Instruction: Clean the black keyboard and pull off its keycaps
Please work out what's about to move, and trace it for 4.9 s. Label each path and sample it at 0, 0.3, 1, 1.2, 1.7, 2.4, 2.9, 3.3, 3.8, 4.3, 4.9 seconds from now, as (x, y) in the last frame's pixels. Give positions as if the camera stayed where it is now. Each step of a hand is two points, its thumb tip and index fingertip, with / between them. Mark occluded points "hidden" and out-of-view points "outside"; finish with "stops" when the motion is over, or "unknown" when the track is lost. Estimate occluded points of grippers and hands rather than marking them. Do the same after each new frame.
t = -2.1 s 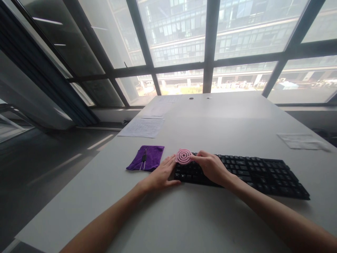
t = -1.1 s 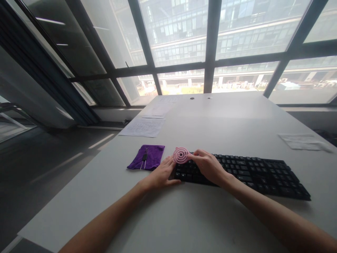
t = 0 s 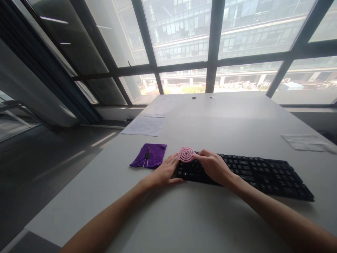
pink round spiral brush: (186, 154) (188, 154) (188, 154) (186, 157) (187, 156) (187, 158) (184, 163) (188, 155) (185, 164) (188, 157) (187, 159)

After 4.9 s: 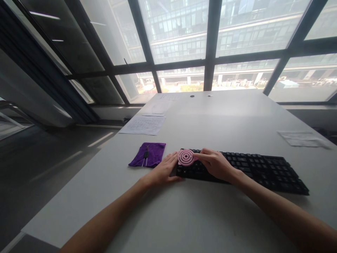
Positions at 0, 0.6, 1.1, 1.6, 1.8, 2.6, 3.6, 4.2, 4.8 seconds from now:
pink round spiral brush: (186, 157) (188, 154) (186, 156) (189, 150) (191, 148) (193, 146) stops
right hand: (201, 158)/(192, 157) (202, 156)/(194, 155) (202, 158)/(192, 157) (203, 155)/(194, 154) (205, 153)/(196, 151) (205, 151)/(198, 149) stops

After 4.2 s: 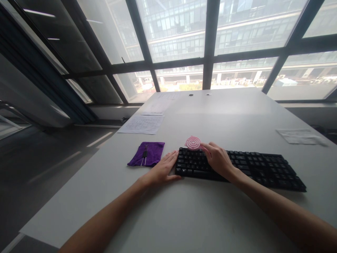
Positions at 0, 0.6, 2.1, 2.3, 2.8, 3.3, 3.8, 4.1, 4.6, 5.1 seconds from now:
pink round spiral brush: (193, 143) (193, 143) (190, 147) (193, 144) (190, 147) (187, 152) (189, 151) stops
right hand: (204, 148)/(199, 146) (203, 149)/(197, 147) (202, 151)/(195, 149) (204, 149)/(197, 147) (203, 151)/(195, 149) (201, 154)/(193, 152) (202, 153)/(194, 152) stops

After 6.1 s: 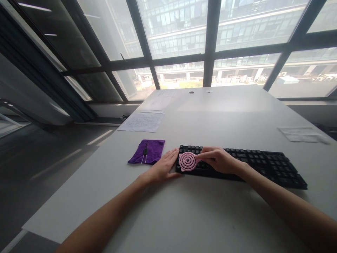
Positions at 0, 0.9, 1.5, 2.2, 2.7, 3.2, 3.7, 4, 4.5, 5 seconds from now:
pink round spiral brush: (188, 161) (191, 154) (190, 163) (190, 164) (192, 161) (193, 154) (195, 148) (194, 152) (195, 146) (197, 142)
right hand: (202, 158)/(194, 159) (205, 154)/(197, 154) (204, 159)/(197, 159) (205, 159)/(197, 160) (206, 157)/(198, 158) (207, 152)/(199, 151) (209, 149)/(201, 149) (208, 150)/(201, 151) (210, 146)/(203, 146) (211, 144)/(204, 143)

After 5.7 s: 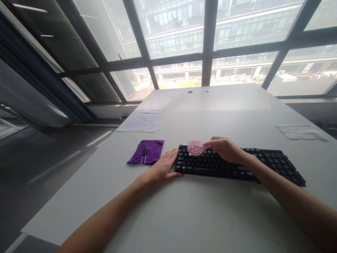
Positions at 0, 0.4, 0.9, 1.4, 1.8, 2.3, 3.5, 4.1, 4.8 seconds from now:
pink round spiral brush: (196, 148) (198, 146) (197, 146) (203, 142) (202, 145) (203, 146) (201, 151) stops
right hand: (210, 146)/(203, 146) (211, 145)/(204, 145) (211, 145)/(205, 145) (215, 147)/(209, 145) (213, 152)/(207, 149) (216, 156)/(210, 150) (215, 160)/(207, 155) stops

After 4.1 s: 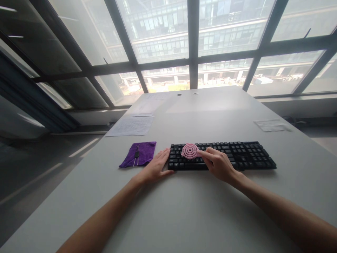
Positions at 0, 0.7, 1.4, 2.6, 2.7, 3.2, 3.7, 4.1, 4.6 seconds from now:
pink round spiral brush: (191, 151) (191, 150) (189, 151) (192, 150) (193, 147) (194, 145) (198, 141) (198, 141) (196, 144)
right hand: (204, 156)/(197, 154) (205, 156)/(197, 152) (203, 157)/(195, 154) (206, 156)/(198, 153) (206, 153)/(200, 150) (206, 151)/(200, 148) (208, 148)/(203, 146) (210, 148)/(205, 146) (208, 150)/(202, 147)

